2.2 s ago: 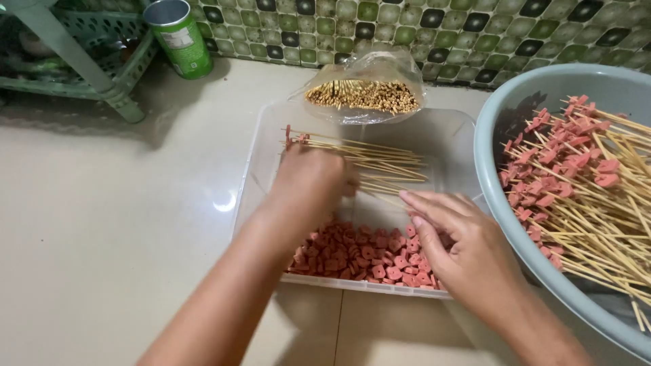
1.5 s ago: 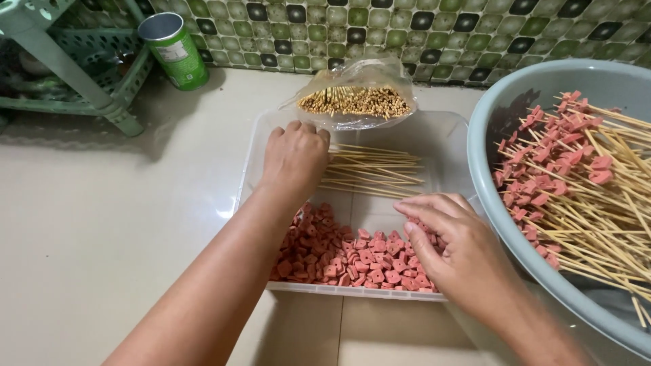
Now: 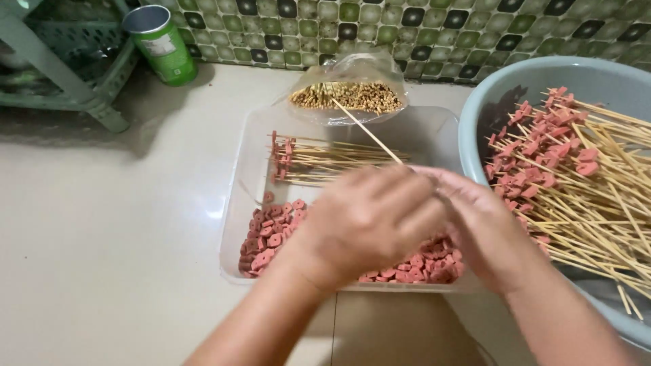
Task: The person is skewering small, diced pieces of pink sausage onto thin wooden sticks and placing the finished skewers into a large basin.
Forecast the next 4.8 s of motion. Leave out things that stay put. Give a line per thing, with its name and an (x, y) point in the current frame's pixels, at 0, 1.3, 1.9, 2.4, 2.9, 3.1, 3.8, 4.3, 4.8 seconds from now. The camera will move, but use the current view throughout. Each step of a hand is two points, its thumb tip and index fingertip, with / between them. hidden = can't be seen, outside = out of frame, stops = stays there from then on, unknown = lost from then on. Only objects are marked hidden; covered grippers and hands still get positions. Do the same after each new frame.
thin wooden skewer: (378, 141) (360, 173) (359, 182) (350, 187) (351, 188) (352, 188) (355, 188) (353, 192) (350, 188)
left hand: (443, 199)/(435, 187) (370, 252)/(386, 250) (329, 179)/(330, 162) (292, 164)/(286, 151) (297, 165)/(284, 149) (296, 166)/(278, 145) (312, 171)/(312, 162) (313, 169)/(308, 152) (286, 157)/(290, 149)
right hand: (434, 189)/(406, 172) (418, 220)/(395, 194) (415, 232)/(383, 195) (415, 238)/(378, 204) stops

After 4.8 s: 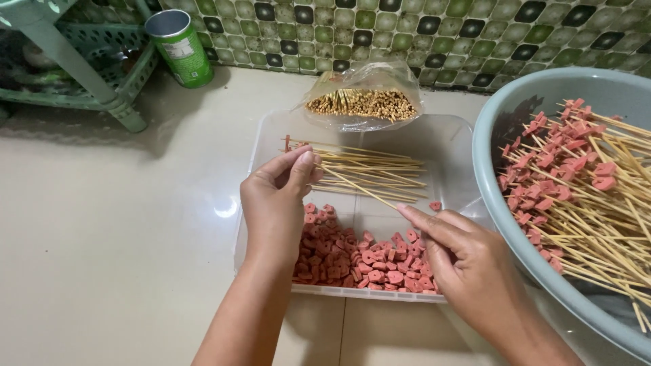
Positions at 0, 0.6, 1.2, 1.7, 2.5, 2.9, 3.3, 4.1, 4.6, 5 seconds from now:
left hand: (308, 159)/(311, 152) (316, 164)/(315, 158) (322, 169)/(320, 159) (329, 168)/(322, 159) (320, 162)/(316, 150) (304, 159)/(304, 150) (309, 161)/(309, 149) stops

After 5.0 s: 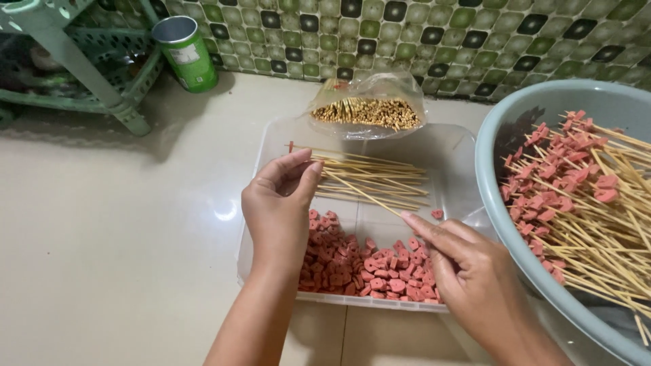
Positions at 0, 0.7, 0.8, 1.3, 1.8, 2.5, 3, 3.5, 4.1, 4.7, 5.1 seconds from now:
left hand: (318, 168)/(310, 155) (326, 171)/(324, 165) (328, 172)/(326, 167) (330, 175)/(326, 169) (332, 180)/(328, 169) (333, 175)/(329, 160) (333, 172)/(331, 162) (326, 163)/(321, 156) (313, 165)/(313, 155) (317, 168)/(312, 154) (324, 171)/(317, 161)

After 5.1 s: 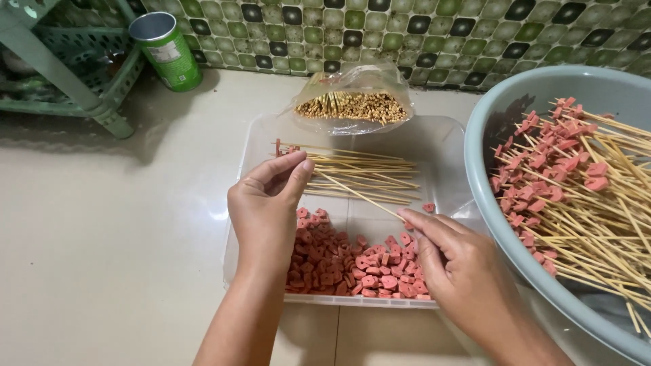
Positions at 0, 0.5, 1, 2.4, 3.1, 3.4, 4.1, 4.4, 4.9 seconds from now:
thin wooden skewer: (362, 196) (365, 198) (363, 199) (364, 204) (351, 189) (351, 191) hidden hidden hidden
left hand: (310, 168)/(303, 158) (316, 168)/(308, 160) (312, 169)/(309, 161) (330, 196)/(335, 174) (302, 148)/(302, 159) (311, 139)/(309, 165) (340, 82)/(334, 112) (348, 80)/(334, 122) (410, 136)/(433, 125)
right hand: (426, 246)/(404, 214) (425, 243)/(405, 213) (425, 244)/(403, 214) (421, 246)/(403, 218) (416, 238)/(406, 209) (419, 239)/(408, 213) (419, 242)/(405, 219) (417, 240)/(403, 218) (445, 194)/(410, 185)

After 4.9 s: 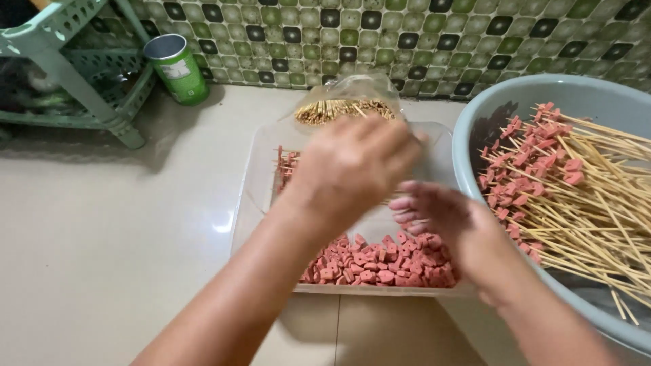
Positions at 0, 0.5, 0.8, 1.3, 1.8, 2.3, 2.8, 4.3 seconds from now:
thin wooden skewer: (392, 137) (409, 184) (384, 183) (379, 193) (380, 186) (371, 187) (366, 195) (368, 195)
small pink sausage piece: hidden hidden hidden hidden (390, 237) (316, 163) (313, 161) hidden
left hand: (397, 141)/(416, 130) (434, 242)/(423, 243) (365, 243)/(368, 224) (369, 267)/(380, 264) (386, 251)/(391, 234) (311, 170)/(311, 158) (308, 165)/(309, 157) (319, 168)/(312, 160)
right hand: (433, 194)/(401, 188) (416, 201)/(401, 180) (419, 219)/(398, 196) (420, 231)/(398, 203) (422, 226)/(403, 196) (424, 240)/(389, 196) (421, 246)/(383, 203) (422, 245)/(383, 201)

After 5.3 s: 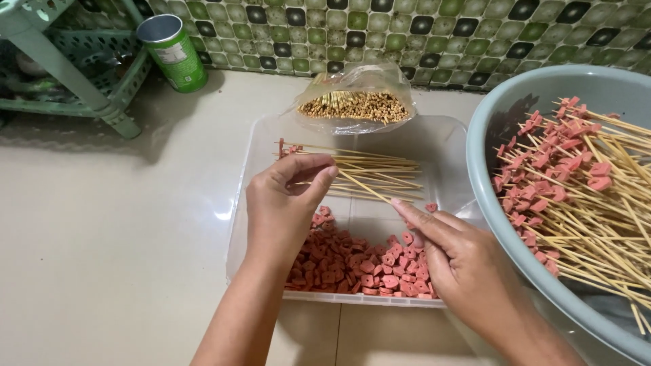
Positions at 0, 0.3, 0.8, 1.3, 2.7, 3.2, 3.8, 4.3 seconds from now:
thin wooden skewer: (378, 195) (380, 201) (352, 184) (346, 188) hidden hidden hidden hidden
thin wooden skewer: hidden hidden hidden hidden hidden (384, 150) (413, 177) (397, 193)
left hand: (334, 174)/(331, 162) (337, 182)/(331, 168) (307, 159)/(314, 161) (293, 146)/(293, 149) (329, 113)/(338, 104) (417, 181)/(431, 178) (516, 260)/(567, 265) (329, 154)/(346, 141)
right hand: (428, 247)/(393, 203) (430, 249)/(391, 205) (421, 236)/(405, 198) (419, 238)/(405, 201) (418, 240)/(402, 211) (420, 228)/(410, 180) (420, 225)/(403, 194) (416, 221)/(400, 208)

